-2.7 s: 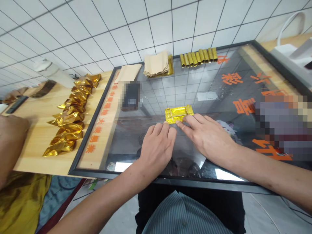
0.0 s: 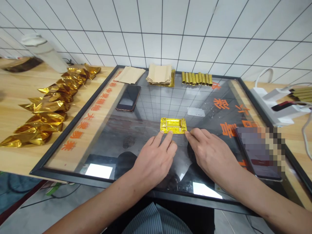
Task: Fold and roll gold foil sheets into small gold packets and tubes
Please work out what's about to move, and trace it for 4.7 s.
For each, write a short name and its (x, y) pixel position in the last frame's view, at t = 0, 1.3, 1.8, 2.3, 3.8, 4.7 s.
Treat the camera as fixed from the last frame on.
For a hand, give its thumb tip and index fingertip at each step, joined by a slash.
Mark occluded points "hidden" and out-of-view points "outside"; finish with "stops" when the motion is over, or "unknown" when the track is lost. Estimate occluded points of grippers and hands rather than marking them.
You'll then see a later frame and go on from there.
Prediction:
left hand: (173, 152)/(172, 146) (174, 152)/(181, 141) (175, 152)/(183, 140) (175, 151)/(183, 141) (166, 151)/(164, 141) (165, 135)/(162, 138)
right hand: (196, 143)/(188, 137) (194, 142)/(189, 142) (193, 142)/(188, 141) (193, 141)/(188, 139) (193, 140)/(188, 140) (187, 134)/(189, 137)

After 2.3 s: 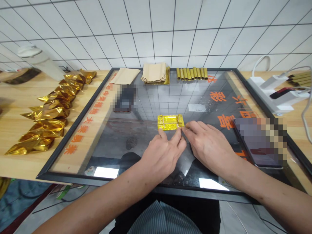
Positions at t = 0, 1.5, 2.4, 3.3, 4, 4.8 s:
left hand: (174, 147)/(181, 137) (164, 148)/(163, 138) (163, 132)/(160, 136) (163, 133)/(163, 136) (159, 129)/(160, 131) (161, 127)/(158, 132)
right hand: (191, 136)/(186, 135) (191, 135)/(186, 135) (184, 130)/(187, 132) (187, 132)/(187, 136) (185, 128)/(183, 128) (183, 127)/(183, 130)

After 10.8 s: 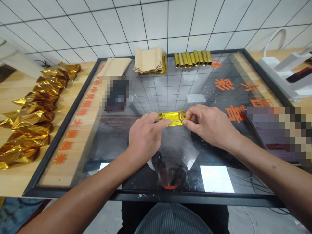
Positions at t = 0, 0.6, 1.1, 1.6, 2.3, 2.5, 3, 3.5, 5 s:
left hand: (159, 124)/(169, 124) (169, 131)/(172, 128) (174, 134)/(173, 134) (171, 139)/(174, 130) (162, 143)/(173, 134) (161, 143)/(172, 135) (163, 143)/(173, 134) (174, 133)/(174, 129) (180, 139)/(177, 129)
right hand: (186, 121)/(189, 121) (187, 120)/(189, 121) (189, 134)/(180, 127) (192, 136)/(180, 128) (194, 134)/(181, 129) (194, 134)/(182, 129) (192, 130)/(184, 133) (187, 129)/(184, 130) (187, 133)/(182, 127)

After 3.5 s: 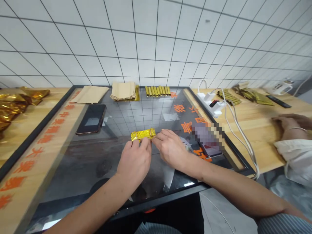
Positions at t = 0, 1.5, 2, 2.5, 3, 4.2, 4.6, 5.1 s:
folded gold foil sheet: (143, 135) (145, 135) (144, 136) (144, 136) (144, 137) (145, 135) (145, 135) (152, 133)
left hand: (147, 148)/(147, 145) (151, 152)/(149, 144) (146, 159)/(145, 147) (144, 159)/(142, 148) (141, 160)/(139, 150) (135, 154)/(138, 148) (142, 149)/(145, 143) (139, 136)/(149, 127)
right hand: (157, 143)/(155, 145) (157, 147)/(153, 142) (158, 147)/(152, 141) (158, 147)/(152, 141) (159, 146)/(152, 142) (164, 139)/(153, 136) (157, 127)/(150, 125) (163, 125)/(157, 123)

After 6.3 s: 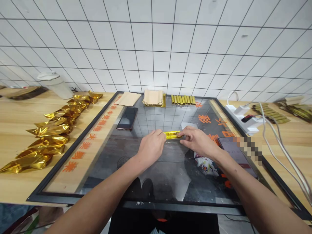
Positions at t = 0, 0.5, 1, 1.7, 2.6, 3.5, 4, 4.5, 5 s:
right hand: (182, 140)/(178, 137) (181, 140)/(177, 141) (180, 140)/(178, 142) (182, 139)/(181, 142) stops

